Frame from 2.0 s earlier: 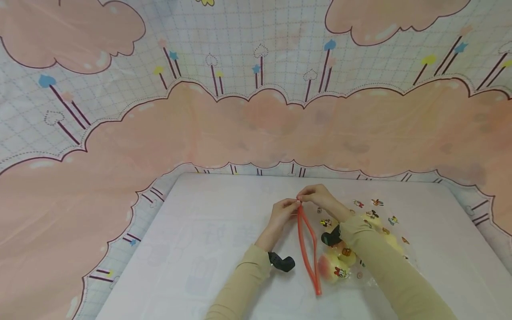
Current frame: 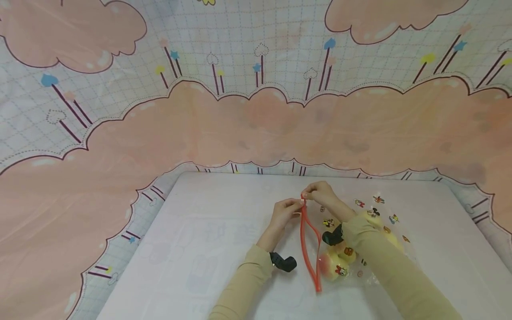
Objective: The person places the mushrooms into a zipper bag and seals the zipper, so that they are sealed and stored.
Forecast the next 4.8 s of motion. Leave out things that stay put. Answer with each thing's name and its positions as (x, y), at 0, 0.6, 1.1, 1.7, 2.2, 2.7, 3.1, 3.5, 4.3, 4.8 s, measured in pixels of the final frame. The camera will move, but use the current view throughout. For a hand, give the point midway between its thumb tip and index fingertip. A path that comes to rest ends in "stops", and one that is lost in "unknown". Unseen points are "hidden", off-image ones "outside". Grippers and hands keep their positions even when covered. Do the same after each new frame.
left hand: (298, 203) (299, 205) (300, 207) (300, 209) (300, 211) (301, 212) (301, 214) (301, 216) (302, 219) (302, 220)

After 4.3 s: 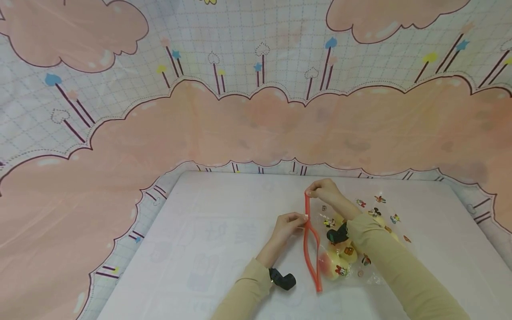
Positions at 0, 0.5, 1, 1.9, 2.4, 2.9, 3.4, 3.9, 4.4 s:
left hand: (302, 218) (303, 220) (304, 220) (303, 224) (304, 227) (304, 228) (305, 228) stops

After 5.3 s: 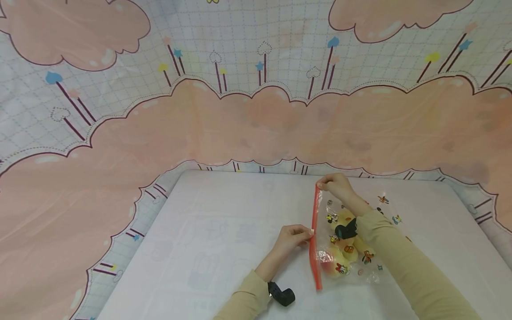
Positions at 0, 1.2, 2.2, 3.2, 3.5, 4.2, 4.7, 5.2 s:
left hand: (308, 234) (308, 239) (310, 240) (310, 243) (311, 245) (311, 247) (312, 248) (312, 253)
right hand: (312, 184) (316, 180) (320, 178) stops

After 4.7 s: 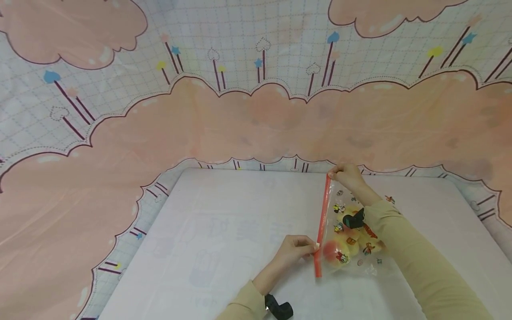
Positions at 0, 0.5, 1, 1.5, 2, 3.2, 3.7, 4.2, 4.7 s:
left hand: (313, 247) (313, 252) (312, 256) (313, 258) (312, 260) (314, 266) (313, 270) (312, 274) (312, 274)

